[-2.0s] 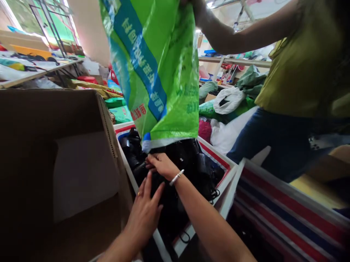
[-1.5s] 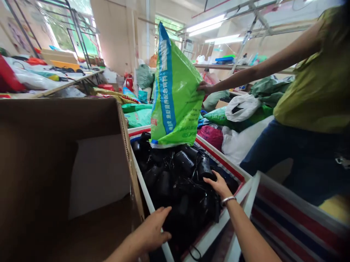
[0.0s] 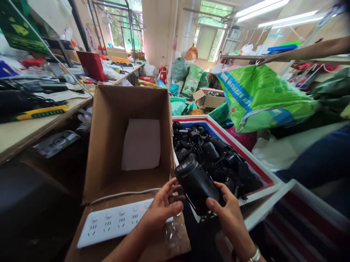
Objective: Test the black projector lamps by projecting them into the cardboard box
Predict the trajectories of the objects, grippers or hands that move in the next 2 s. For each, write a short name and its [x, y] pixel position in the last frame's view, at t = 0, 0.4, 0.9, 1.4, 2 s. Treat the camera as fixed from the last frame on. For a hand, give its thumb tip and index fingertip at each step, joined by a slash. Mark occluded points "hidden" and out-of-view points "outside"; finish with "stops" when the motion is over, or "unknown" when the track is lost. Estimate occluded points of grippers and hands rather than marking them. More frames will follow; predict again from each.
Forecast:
black projector lamp: [197, 184] [192, 182] [196, 183] [201, 188] [170, 174]
left hand: [185, 206]/[181, 179] [189, 200]/[186, 188] [192, 195]/[191, 188] [201, 208]/[197, 177] [162, 194]/[160, 168]
right hand: [202, 198]/[208, 185] [207, 193]/[202, 178] [200, 198]/[206, 165] [209, 188]/[205, 172] [196, 214]/[196, 213]

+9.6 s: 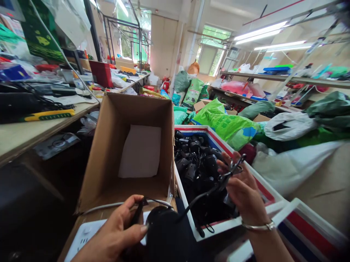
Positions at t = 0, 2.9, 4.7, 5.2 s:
black projector lamp: [168, 234] [122, 199] [149, 211] [142, 210]
left hand: [150, 225]/[146, 201] [81, 184]/[95, 200] [155, 255]/[143, 238] [146, 223]/[143, 214]

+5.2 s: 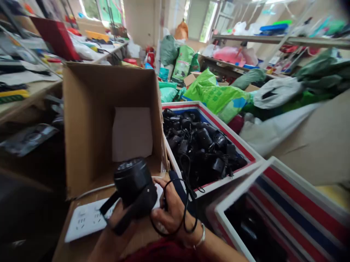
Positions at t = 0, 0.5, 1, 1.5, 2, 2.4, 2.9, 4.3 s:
black projector lamp: [134, 188] [139, 182] [167, 187] [168, 186] [221, 205] [225, 215] [227, 213] [233, 212]
small mallet with yellow tip: hidden hidden [211, 190] [210, 205] [268, 232] [274, 249] [276, 251] [264, 212]
left hand: [139, 199]/[135, 191] [138, 201]/[137, 182] [157, 186]/[168, 194] [160, 186]/[169, 196] [219, 214]/[216, 203] [222, 224]/[221, 211] [225, 224]/[223, 210] [238, 229]/[222, 203]
right hand: [154, 214]/[155, 184] [185, 193]/[187, 189] [222, 194]/[214, 189] [245, 250]/[222, 218] [265, 229]/[259, 235] [272, 254]/[266, 230] outside/[279, 239] [256, 210]/[252, 204]

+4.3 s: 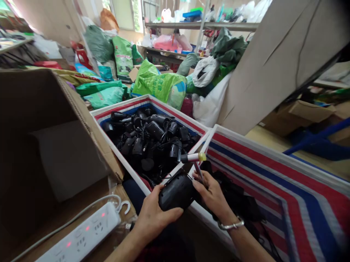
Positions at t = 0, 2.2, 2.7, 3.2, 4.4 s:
small mallet with yellow tip: [201, 178] [151, 174] [150, 176] [150, 176] hidden
black projector lamp: [155, 130] [155, 130] [155, 130] [146, 110] [93, 201]
right hand: [193, 181]/[193, 176] [150, 156]/[151, 153] [156, 136]/[162, 123] [148, 128]/[152, 99] unknown

